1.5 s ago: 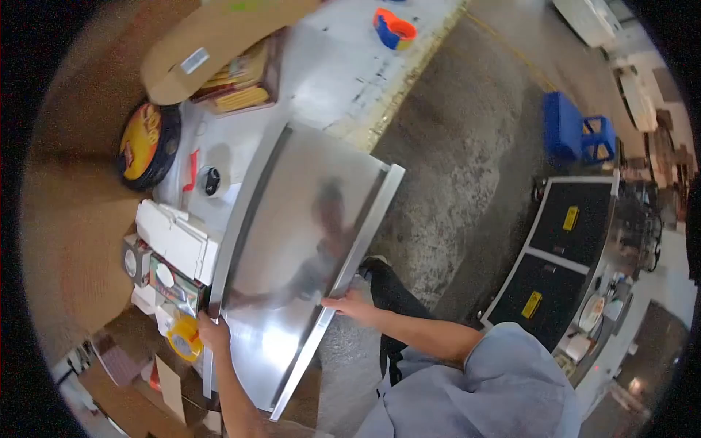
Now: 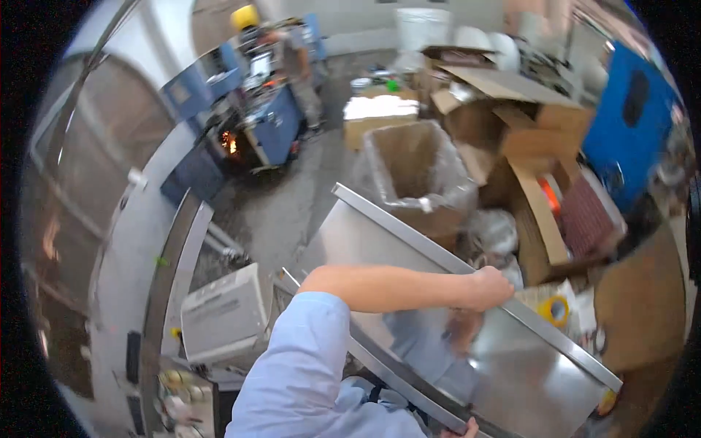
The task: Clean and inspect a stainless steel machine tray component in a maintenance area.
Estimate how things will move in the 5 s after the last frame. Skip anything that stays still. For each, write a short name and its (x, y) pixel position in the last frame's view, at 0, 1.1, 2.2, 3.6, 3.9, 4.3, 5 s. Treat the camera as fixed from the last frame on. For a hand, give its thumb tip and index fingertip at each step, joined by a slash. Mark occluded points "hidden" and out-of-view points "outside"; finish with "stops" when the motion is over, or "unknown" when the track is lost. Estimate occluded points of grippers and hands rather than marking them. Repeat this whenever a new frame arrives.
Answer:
stainless steel tray: (449, 328) (251, 215) (221, 176) (186, 160) (185, 162) (187, 166) (191, 163)
left hand: (490, 303)/(500, 295) (202, 222)/(198, 214) (195, 183)/(192, 181) (167, 172)/(161, 180) (165, 176)/(159, 183) (167, 181)/(162, 188) (172, 176)/(167, 184)
right hand: (468, 423)/(455, 418) (308, 221)/(308, 224) (261, 163)/(262, 174) (201, 153)/(203, 161) (195, 155)/(197, 163) (194, 159)/(196, 166) (197, 157)/(202, 164)

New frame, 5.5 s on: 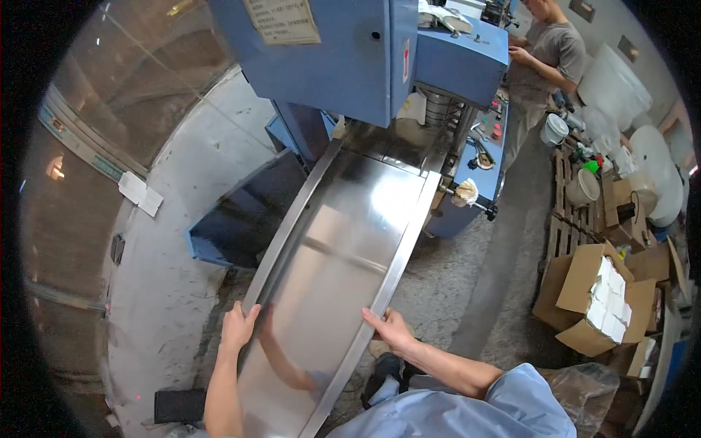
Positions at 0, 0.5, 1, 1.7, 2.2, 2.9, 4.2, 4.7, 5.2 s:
stainless steel tray: (329, 279) (337, 269) (330, 281) (336, 277) (341, 269) (337, 271) (333, 264) (338, 270) (341, 265)
left hand: (262, 307)/(242, 305) (266, 313)/(249, 310) (266, 313)/(250, 312) (264, 313)/(259, 333) (263, 308)/(260, 326) (253, 310)/(254, 329) (245, 303)/(246, 323) (251, 303)/(250, 321) (253, 301)/(251, 320)
right hand: (368, 309)/(367, 313) (370, 312)/(374, 317) (373, 314)/(373, 316) (380, 319)/(379, 321) (375, 323)/(377, 327) (367, 325)/(371, 318) (360, 317)/(358, 319) (409, 294)/(409, 297) (487, 38)/(489, 33)

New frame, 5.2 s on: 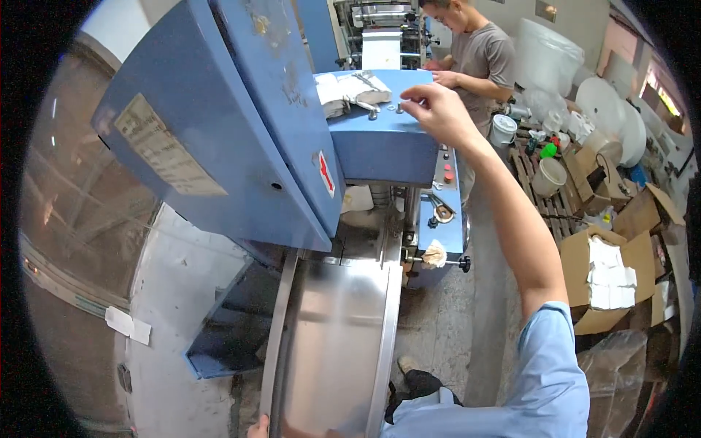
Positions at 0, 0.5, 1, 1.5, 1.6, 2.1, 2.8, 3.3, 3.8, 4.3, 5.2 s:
stainless steel tray: (334, 361) (334, 364) (333, 360) (332, 365) (333, 365) (331, 377) stops
small metal bolt: (373, 115) (373, 115) (370, 112) (369, 142) (358, 172) (321, 291) (304, 279) hidden hidden hidden hidden
right hand: (407, 106)/(409, 97) (393, 102)/(393, 97) (380, 113)/(376, 108) (380, 141)/(364, 135) (371, 174)/(360, 167) (329, 290)/(329, 284) (307, 274)/(309, 269) (309, 263)/(310, 257) stops

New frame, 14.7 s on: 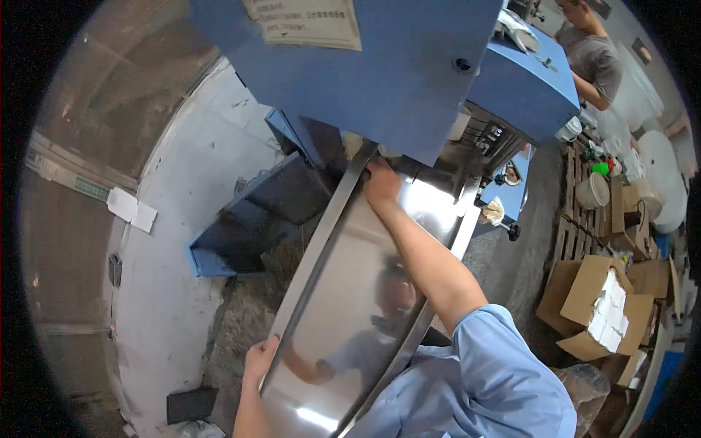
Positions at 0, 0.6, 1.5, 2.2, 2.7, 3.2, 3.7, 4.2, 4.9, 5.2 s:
stainless steel tray: (357, 301) (358, 300) (356, 301) (360, 303) (360, 314) (354, 318) (349, 301) stops
small metal bolt: hidden hidden hidden (375, 253) (367, 273) (367, 276) (373, 249) (370, 208) hidden hidden
left hand: (279, 339)/(274, 347) (280, 340)/(274, 345) (278, 342)/(275, 350) (279, 347)/(278, 356) (273, 361)/(275, 372) (270, 361)/(274, 375) (266, 342)/(270, 359) (270, 340)/(277, 351) stops
right hand: (370, 176)/(370, 168) (371, 176)/(372, 169) (370, 179)/(370, 167) (383, 255)/(386, 248) (375, 277)/(378, 271) (371, 281)/(375, 274) (378, 254)/(380, 248) (375, 212)/(378, 209) (364, 173)/(369, 169) (367, 175)/(367, 168)

